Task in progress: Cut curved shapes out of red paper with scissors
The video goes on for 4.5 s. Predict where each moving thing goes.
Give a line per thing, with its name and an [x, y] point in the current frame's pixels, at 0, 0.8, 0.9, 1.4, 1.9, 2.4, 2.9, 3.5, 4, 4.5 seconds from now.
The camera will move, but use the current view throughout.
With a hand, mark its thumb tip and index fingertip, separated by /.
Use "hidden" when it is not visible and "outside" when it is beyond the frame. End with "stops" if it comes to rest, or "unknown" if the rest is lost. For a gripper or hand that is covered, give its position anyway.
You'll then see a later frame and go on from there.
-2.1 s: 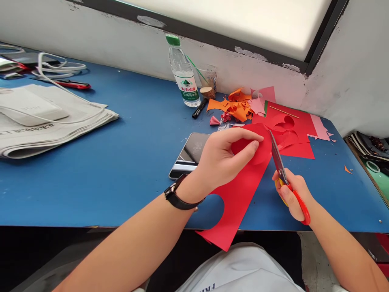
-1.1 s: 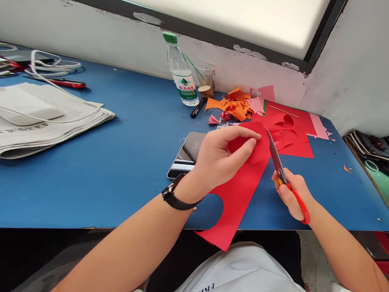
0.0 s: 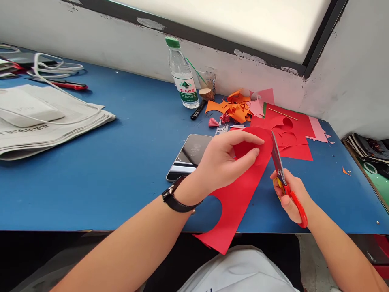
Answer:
left hand: [256, 150]/[264, 147] [258, 150]/[264, 151] [258, 149]/[264, 151] [257, 148]/[262, 149] [256, 146]/[262, 148] [254, 144]/[261, 146] [253, 144]/[259, 147] [252, 142]/[257, 146] [251, 142]/[256, 145] [253, 144]/[257, 148]
right hand: [281, 200]/[269, 183] [284, 194]/[271, 184] [284, 194]/[271, 184] [281, 194]/[271, 185] [282, 194]/[271, 186] [281, 193]/[271, 186] [280, 193]/[271, 187] [280, 192]/[272, 186] [281, 193]/[271, 188] [285, 199]/[270, 185]

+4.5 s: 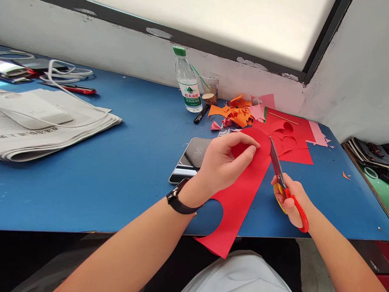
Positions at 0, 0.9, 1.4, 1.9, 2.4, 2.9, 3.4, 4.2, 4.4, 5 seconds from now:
red paper sheet with curved cutouts: [237, 200] [242, 201] [242, 201] [242, 201] [242, 201] [243, 201] [244, 201] [243, 201] [243, 201] [246, 204]
red paper circle: [250, 150] [258, 156] [257, 155] [258, 157] [256, 157] [257, 156] [259, 149] [255, 145] [253, 145] [268, 160]
left hand: [255, 148]/[259, 152] [260, 157]/[251, 166] [259, 152]/[251, 162] [262, 155]/[255, 164] [261, 155]/[254, 164] [261, 156]/[255, 157] [255, 141]/[257, 143] [268, 155]/[262, 151] [266, 154]/[255, 150] [269, 160]/[264, 142]
right hand: [286, 202]/[271, 189] [282, 206]/[269, 187] [281, 209]/[269, 190] [278, 202]/[270, 190] [281, 202]/[272, 191] [284, 198]/[271, 190] [288, 195]/[273, 187] [288, 194]/[271, 191] [287, 195]/[271, 190] [282, 194]/[271, 187]

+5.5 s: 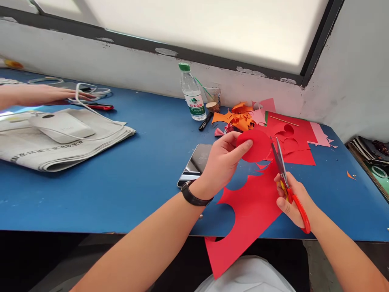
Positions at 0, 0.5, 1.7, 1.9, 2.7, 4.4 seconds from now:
red paper circle: [253, 146] [250, 143] [261, 157] [261, 158] [262, 159] [263, 166]
left hand: [256, 139]/[250, 140] [254, 140]/[245, 142] [267, 153]/[257, 156] [268, 154]/[255, 158] [271, 156]/[252, 160] [268, 162]/[253, 165]

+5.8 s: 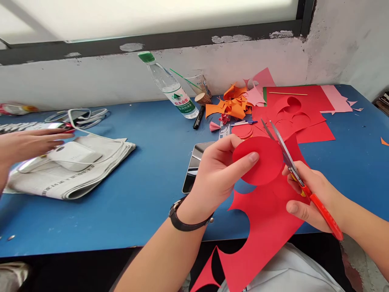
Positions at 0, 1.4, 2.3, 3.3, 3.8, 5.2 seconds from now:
left hand: [266, 150]/[244, 161] [267, 150]/[242, 162] [264, 149]/[245, 160] [267, 154]/[256, 148] [262, 147]/[255, 148] [261, 152]/[249, 157]
right hand: [285, 206]/[283, 185] [287, 206]/[283, 184] [293, 204]/[288, 187] unknown

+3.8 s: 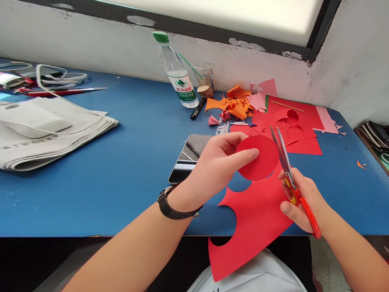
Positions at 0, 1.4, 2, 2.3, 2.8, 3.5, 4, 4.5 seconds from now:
red paper circle: [257, 157] [257, 160] [257, 160] [257, 160] [257, 162] [256, 163] [258, 162] [259, 148]
left hand: [269, 149]/[259, 150] [266, 153]/[253, 156] [265, 158]/[255, 158] [264, 152]/[254, 158] [262, 150]/[249, 158] [265, 156]/[250, 159] [266, 155]/[250, 159] [266, 142]/[256, 146]

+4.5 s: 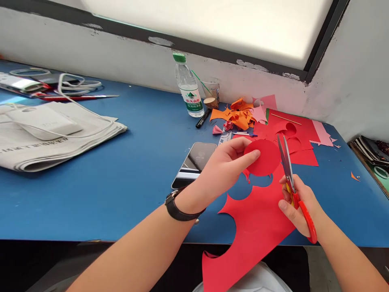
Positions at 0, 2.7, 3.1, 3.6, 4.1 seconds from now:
scissors with red and yellow handles: [291, 185] [290, 182] [287, 161] [287, 163] [287, 164]
red paper circle: [262, 157] [244, 143] stops
smartphone: [194, 165] [194, 165] [205, 157] [214, 159] [219, 165]
left hand: [268, 152]/[259, 156] [205, 195]/[201, 176] [213, 172]/[195, 147] [223, 169]/[207, 153] [224, 168]/[218, 155]
right hand: [275, 200]/[277, 188] [275, 189]/[279, 185] [273, 162]/[279, 160] [273, 166]/[279, 162] [273, 166]/[279, 161]

